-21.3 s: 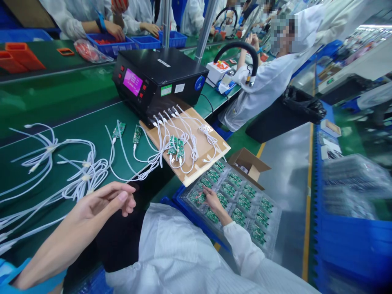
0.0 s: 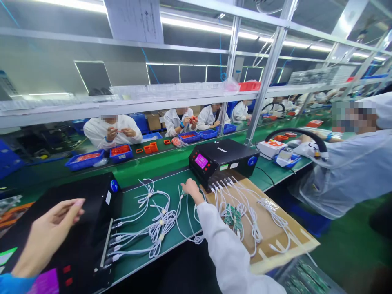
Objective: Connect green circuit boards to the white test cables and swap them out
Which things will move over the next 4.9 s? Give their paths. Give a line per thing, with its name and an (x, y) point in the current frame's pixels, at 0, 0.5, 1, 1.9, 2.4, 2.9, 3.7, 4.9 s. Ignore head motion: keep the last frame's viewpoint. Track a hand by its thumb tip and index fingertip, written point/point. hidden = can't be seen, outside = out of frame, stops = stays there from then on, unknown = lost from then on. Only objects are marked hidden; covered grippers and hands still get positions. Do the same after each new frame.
green circuit board: (184, 189) (189, 185) (191, 185) (177, 178) (166, 174) (189, 188) (196, 181) hidden
white test cable: (178, 220) (180, 225) (181, 220) (179, 215) (183, 227) (184, 231) (184, 231) hidden
left hand: (92, 200)/(90, 202) (192, 200)/(188, 201) (186, 200)/(180, 196) (173, 167)/(182, 170) (163, 163)/(168, 165) (195, 184)/(193, 186) (189, 174)/(196, 179) (231, 194)/(230, 197)
right hand: (182, 184)/(184, 185) (191, 175)/(190, 178) (193, 183)/(192, 180) (185, 199)/(183, 202) (181, 205)/(181, 209) (200, 193)/(200, 194) (197, 202)/(196, 208) (240, 200)/(237, 200)

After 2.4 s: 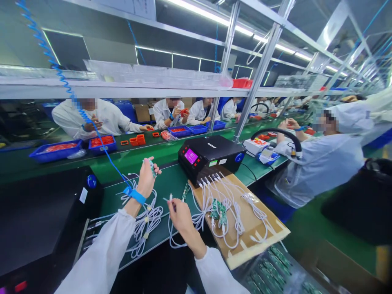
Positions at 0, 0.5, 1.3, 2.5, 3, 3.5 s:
green circuit board: (153, 169) (177, 183) (185, 177) hidden hidden hidden
green circuit board: (222, 215) (222, 215) (222, 215) (222, 215) (232, 209) (229, 213)
left hand: (151, 157)/(156, 159) (184, 179)/(182, 181) (178, 169)/(185, 175) (219, 190)/(218, 192) (226, 194)/(221, 192) (232, 190)/(229, 190)
right hand: (168, 201)/(168, 205) (188, 189)/(188, 189) (185, 198)/(184, 203) (227, 195)/(224, 195) (237, 195)/(234, 198) (234, 195)/(232, 197)

